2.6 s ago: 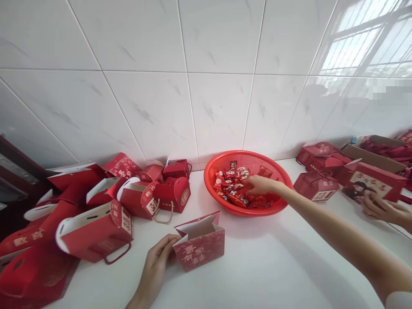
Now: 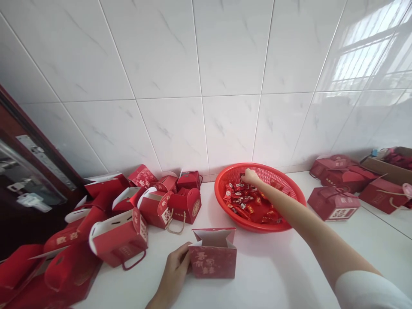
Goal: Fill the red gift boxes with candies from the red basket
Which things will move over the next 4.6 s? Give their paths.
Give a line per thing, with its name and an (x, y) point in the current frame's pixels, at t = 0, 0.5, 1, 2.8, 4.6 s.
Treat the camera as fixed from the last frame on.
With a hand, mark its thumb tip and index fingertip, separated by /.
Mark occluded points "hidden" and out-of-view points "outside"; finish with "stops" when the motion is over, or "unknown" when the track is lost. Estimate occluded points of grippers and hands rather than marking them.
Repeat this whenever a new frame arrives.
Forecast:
left hand: (199, 248)/(197, 260) (202, 244)/(200, 257) (200, 246)/(200, 258) (196, 251)/(203, 249) (196, 252)/(202, 250)
right hand: (236, 177)/(238, 174) (235, 177)/(237, 176) (255, 201)/(246, 180) (261, 201)/(252, 186) (242, 192)/(236, 186)

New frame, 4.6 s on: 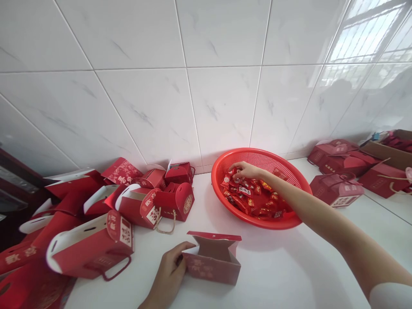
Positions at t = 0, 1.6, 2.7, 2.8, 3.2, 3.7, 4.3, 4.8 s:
handful of red wrapped candies: hidden hidden hidden hidden (236, 170) (236, 159) (252, 170) (222, 240)
left hand: (190, 254)/(196, 250) (189, 254)/(197, 249) (189, 254)/(198, 248) (189, 254)/(198, 248) (190, 254)/(197, 251) (191, 253)/(197, 253) (193, 251)/(192, 266) (192, 281)/(198, 236)
right hand: (239, 184)/(231, 178) (221, 175)/(224, 179) (223, 169)/(230, 171) (223, 172)/(230, 173) (228, 178)/(230, 175) (228, 166)/(230, 165) (240, 174)/(242, 166) (214, 255)/(217, 249)

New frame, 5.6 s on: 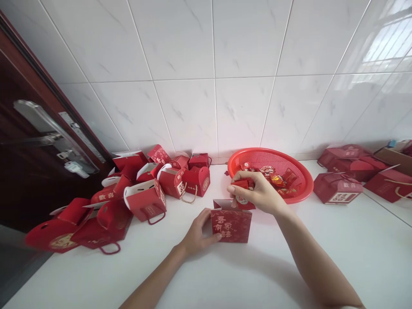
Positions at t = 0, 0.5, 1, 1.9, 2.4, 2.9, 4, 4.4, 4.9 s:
red floral paper gift bag: (231, 223) (231, 222) (232, 222) (232, 222) (231, 222) (232, 222) (234, 227) (230, 220) (222, 211)
left hand: (223, 233)/(221, 218) (223, 233)/(221, 216) (223, 233)/(222, 215) (224, 232)/(222, 216) (224, 232)/(222, 216) (223, 232)/(222, 217) (223, 236)/(222, 218) (220, 229)/(217, 213) (215, 222)/(213, 209)
right hand: (225, 191)/(234, 194) (226, 191)/(230, 196) (234, 180)/(237, 186) (231, 192)/(228, 193) (228, 187)/(232, 190) (238, 197)/(234, 196) (233, 191)/(229, 190) (237, 196)/(233, 192) (231, 194)/(224, 184)

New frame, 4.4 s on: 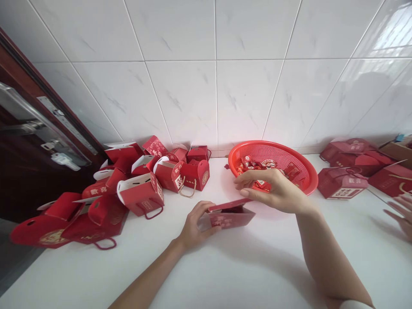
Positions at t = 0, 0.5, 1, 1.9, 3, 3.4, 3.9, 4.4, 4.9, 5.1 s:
red floral paper gift bag: (230, 215) (222, 206) (217, 214) (212, 221) (209, 232) (212, 232) stops
left hand: (220, 225)/(217, 208) (215, 218)/(212, 204) (208, 212)/(210, 204) (204, 206)/(205, 208) (199, 201)/(200, 212) (201, 202)/(201, 211) stops
right hand: (240, 192)/(235, 188) (233, 189)/(225, 179) (226, 194)/(225, 194) (218, 198)/(210, 191) (213, 203)/(213, 204) (210, 204)/(214, 205) (210, 202)/(214, 205) (209, 201)/(213, 205) stops

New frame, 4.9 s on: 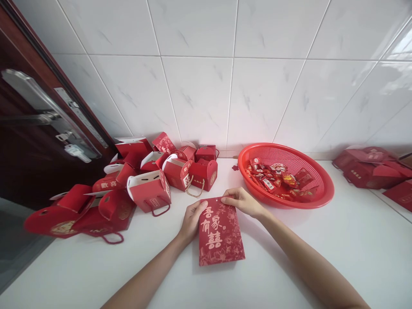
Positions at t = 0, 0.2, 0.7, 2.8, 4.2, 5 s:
red floral paper gift bag: (220, 232) (221, 232) (221, 221) (381, 211) (384, 206) (384, 206)
red plastic basket: (286, 176) (286, 176) (286, 176) (286, 176) (267, 173) (267, 173)
left hand: (207, 202)/(209, 211) (208, 201)/(209, 211) (200, 200)/(213, 209) (213, 204)/(217, 213) stops
right hand: (219, 201)/(223, 205) (219, 200)/(222, 205) (223, 195)/(224, 199) (407, 197)/(407, 192) (235, 171)/(230, 167) (244, 179)/(236, 179)

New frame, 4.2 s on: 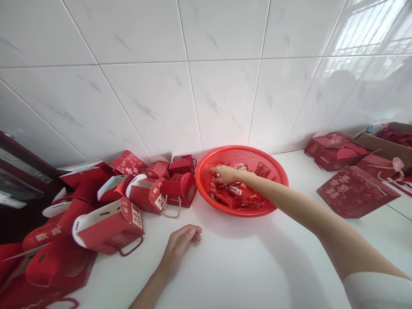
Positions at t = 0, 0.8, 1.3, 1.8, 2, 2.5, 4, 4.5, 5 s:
red plastic basket: (242, 181) (241, 181) (241, 181) (241, 181) (241, 181) (241, 181) (243, 184) (240, 192) (240, 193)
right hand: (215, 180)/(210, 176) (225, 186)/(217, 187) (213, 175)/(216, 181) (211, 172)/(215, 172) (213, 170)/(216, 171) (216, 170)/(222, 174) (236, 219)/(236, 226) (231, 185)/(234, 183) unknown

